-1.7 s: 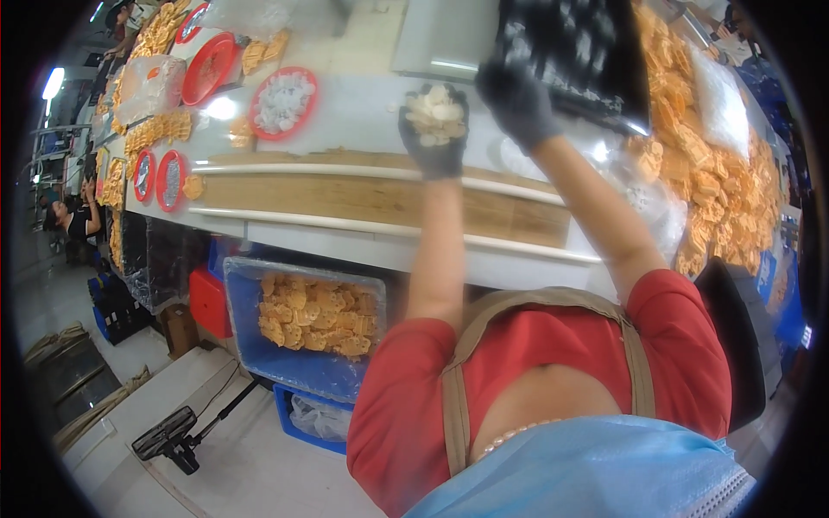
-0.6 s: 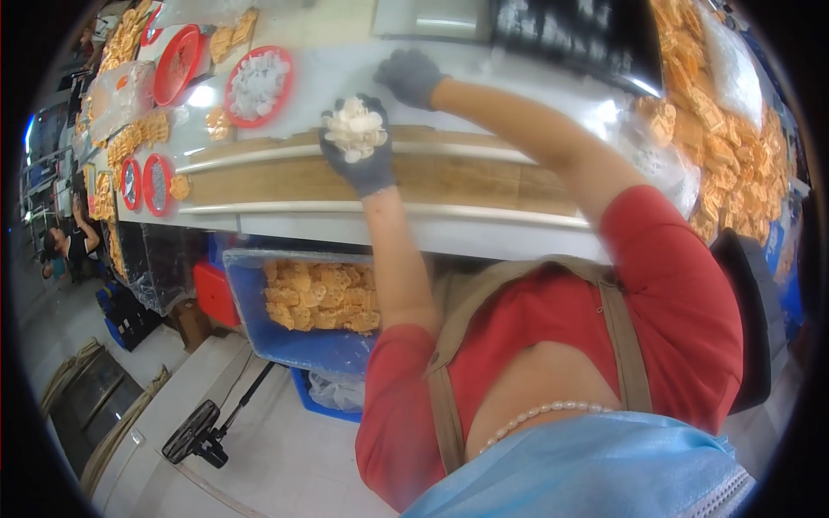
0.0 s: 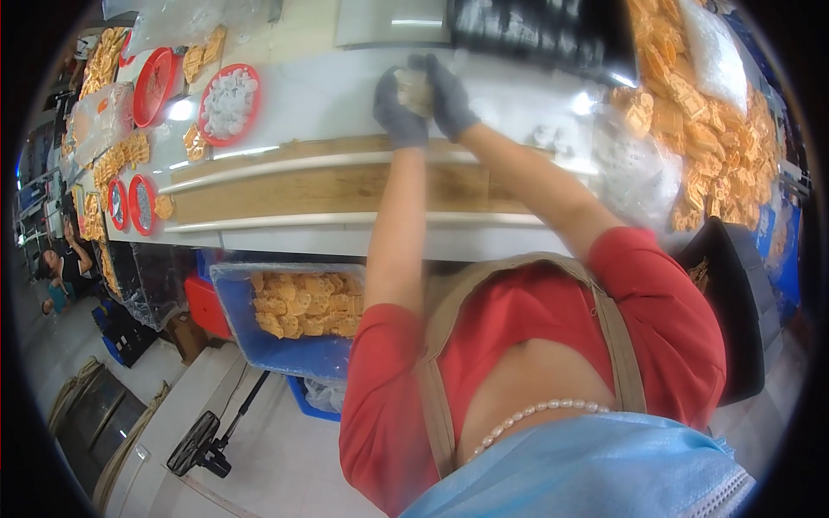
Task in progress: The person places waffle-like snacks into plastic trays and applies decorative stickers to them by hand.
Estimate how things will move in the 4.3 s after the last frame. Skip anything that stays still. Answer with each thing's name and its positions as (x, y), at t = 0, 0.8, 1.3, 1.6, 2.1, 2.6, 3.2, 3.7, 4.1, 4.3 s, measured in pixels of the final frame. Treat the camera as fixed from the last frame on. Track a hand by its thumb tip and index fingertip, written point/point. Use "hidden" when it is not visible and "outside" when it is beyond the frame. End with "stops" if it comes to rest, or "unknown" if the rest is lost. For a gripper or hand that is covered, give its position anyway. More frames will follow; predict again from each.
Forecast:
left hand: (387, 75)/(398, 66) (379, 75)/(390, 59) (386, 100)/(392, 73) (386, 142)/(399, 121) (372, 240)/(370, 226) (405, 295)/(403, 278) (376, 299)/(375, 284) (413, 292)/(413, 277) (433, 304)/(429, 289) (412, 297)/(408, 283)
right hand: (431, 59)/(411, 61) (449, 58)/(427, 56) (439, 97)/(437, 71) (516, 115)/(459, 110) (581, 192)/(571, 191) (474, 190)/(497, 145) (465, 134)/(471, 118) (613, 207)/(614, 193) (615, 146)/(619, 140) (626, 169)/(636, 153)

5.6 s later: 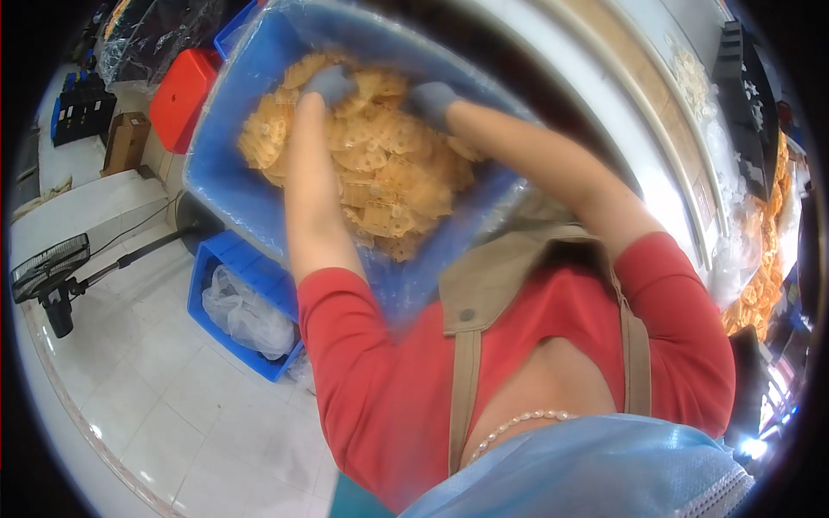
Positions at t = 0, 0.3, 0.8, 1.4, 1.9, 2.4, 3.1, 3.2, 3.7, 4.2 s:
orange ridged waffle-like piece: hidden hidden (395, 85) (579, 132) (669, 99) (657, 81) (650, 66) stops
orange ridged waffle-like piece: hidden hidden (357, 104) (534, 43) (635, 53) (639, 40) (616, 24) stops
left hand: (352, 85)/(351, 72) (350, 85)/(354, 66) (348, 99)/(349, 84) (520, 17)/(510, 6) (626, 29)/(617, 16) (629, 15)/(623, 6) outside (348, 10)/(336, 3) (280, 143)/(254, 115) (277, 91)/(254, 64)
right hand: (409, 116)/(415, 112) (392, 95)/(395, 96) (399, 102)/(404, 102) (621, 131)/(611, 125) (689, 86)/(678, 77) (679, 72)/(676, 71) outside (448, 42)/(439, 43) (335, 135)/(343, 97) (347, 140)/(336, 119)

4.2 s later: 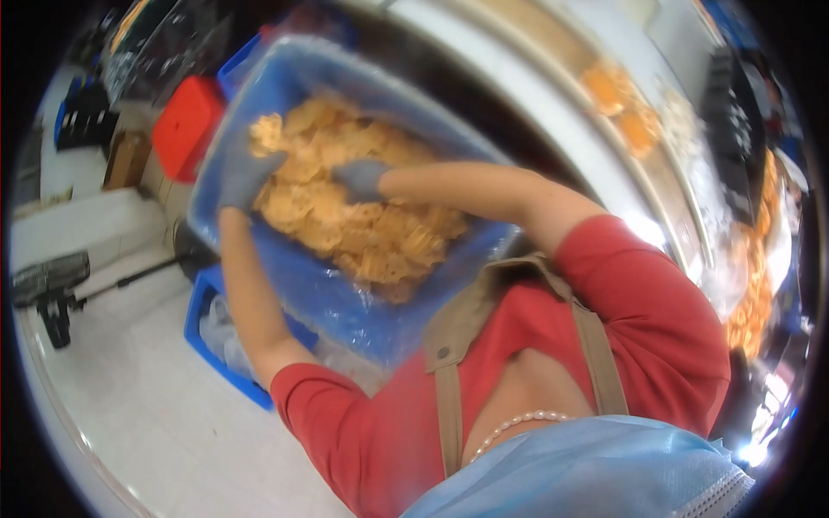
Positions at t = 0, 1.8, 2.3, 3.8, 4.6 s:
orange ridged waffle-like piece: (267, 135) hidden (576, 47) stops
orange ridged waffle-like piece: hidden hidden hidden outside (542, 16)
orange ridged waffle-like piece: hidden hidden hidden (298, 60) outside
left hand: (287, 148)/(265, 116) (587, 71)/(593, 17) (312, 117)/(298, 95) (275, 57)/(288, 49) outside
right hand: (352, 198)/(341, 176) outside (343, 119)/(336, 100) outside (586, 40)/(562, 4)

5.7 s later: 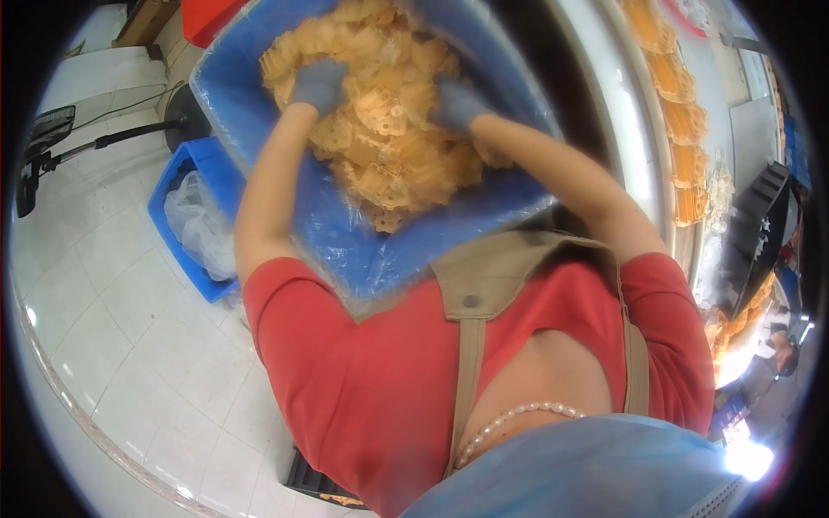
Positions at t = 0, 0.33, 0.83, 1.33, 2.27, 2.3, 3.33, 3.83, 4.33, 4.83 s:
orange ridged waffle-like piece: outside outside outside outside (617, 6) (623, 6) (633, 23) stops
orange ridged waffle-like piece: hidden (411, 78) outside outside outside stops
left hand: (340, 93)/(345, 70) (340, 86)/(353, 77) (343, 86)/(349, 80) (343, 69)/(349, 62) outside outside unknown
right hand: (436, 108)/(441, 89) (445, 83)/(436, 64) outside outside (633, 37)/(636, 2) (638, 39)/(641, 4) (657, 55)/(658, 20) (679, 38)/(684, 4) (592, 90)/(579, 44) (465, 43)/(463, 7)

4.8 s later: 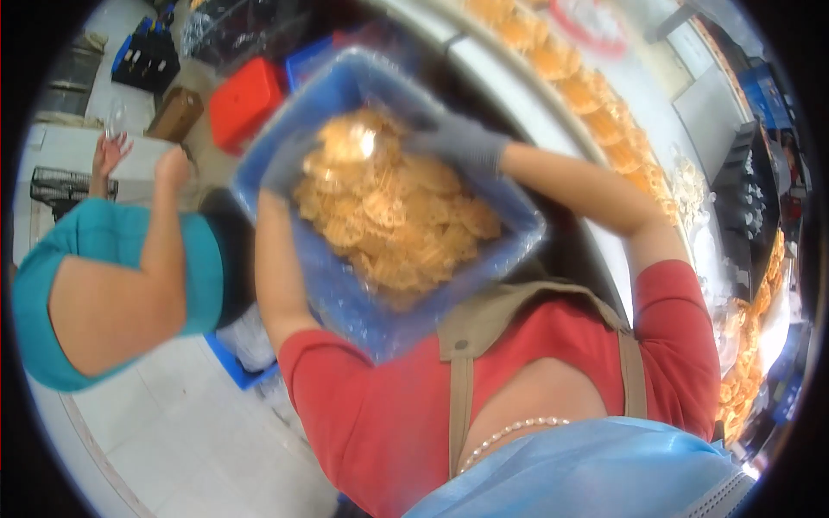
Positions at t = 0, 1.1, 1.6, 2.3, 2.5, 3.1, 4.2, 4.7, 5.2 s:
orange ridged waffle-like piece: (621, 165) (621, 165) (621, 165) (621, 165) (621, 165) (621, 165) hidden hidden (658, 216)
orange ridged waffle-like piece: (345, 140) (444, 96) (435, 12) outside outside (609, 126) stops
orange ridged waffle-like piece: hidden (480, 30) (559, 101) (614, 194) (639, 284) (664, 373) hidden (683, 484) (689, 343)
left hand: (315, 155)/(321, 143) (436, 66)/(443, 48) (414, 21)/(414, 5) (417, 10)/outside (463, 7)/outside (603, 184)/(605, 162) (718, 329)/(729, 325) (680, 351)/(689, 349) (687, 268)/(694, 255)
right hand: (405, 146)/(407, 116) (508, 48)/(490, 56) (573, 110)/(558, 118) (640, 229)/(628, 199) (657, 320)/(659, 275) (677, 380)/(684, 358) (718, 435)/(728, 421) (691, 499)/(695, 486) (675, 352)/(691, 328)

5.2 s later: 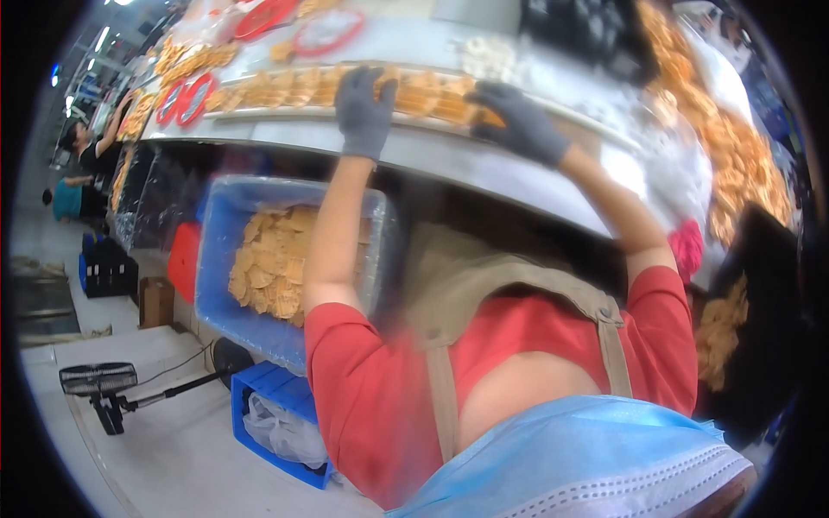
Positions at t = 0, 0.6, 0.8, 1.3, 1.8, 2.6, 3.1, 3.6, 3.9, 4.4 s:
orange ridged waffle-like piece: (455, 100) (427, 100) (420, 101) (493, 118) (575, 144) stops
orange ridged waffle-like piece: (386, 88) (509, 110) stops
orange ridged waffle-like piece: hidden (258, 78) (262, 79) (314, 74) (364, 67) (382, 86) stops
orange ridged waffle-like piece: (487, 114) (464, 78) (464, 78) (464, 78) (592, 130) (610, 158) stops
left hand: (389, 84)/(380, 73) (271, 72)/(252, 68) (279, 78)/(260, 67) (339, 70)/(308, 64) (397, 65)/(358, 47) (549, 135)/(542, 110) (518, 126)/(525, 114) (635, 111)/(621, 89) (636, 116)/(623, 108) (617, 114)/(621, 95)
right hand: (475, 132)/(468, 104) (394, 106)/(388, 71) (396, 105)/(388, 72) (502, 126)/(493, 95) (580, 138)/(581, 109) (634, 95)/(631, 93) (647, 144)/(647, 121) (642, 122)/(639, 102) (624, 128)/(619, 98) (639, 117)/(635, 99)

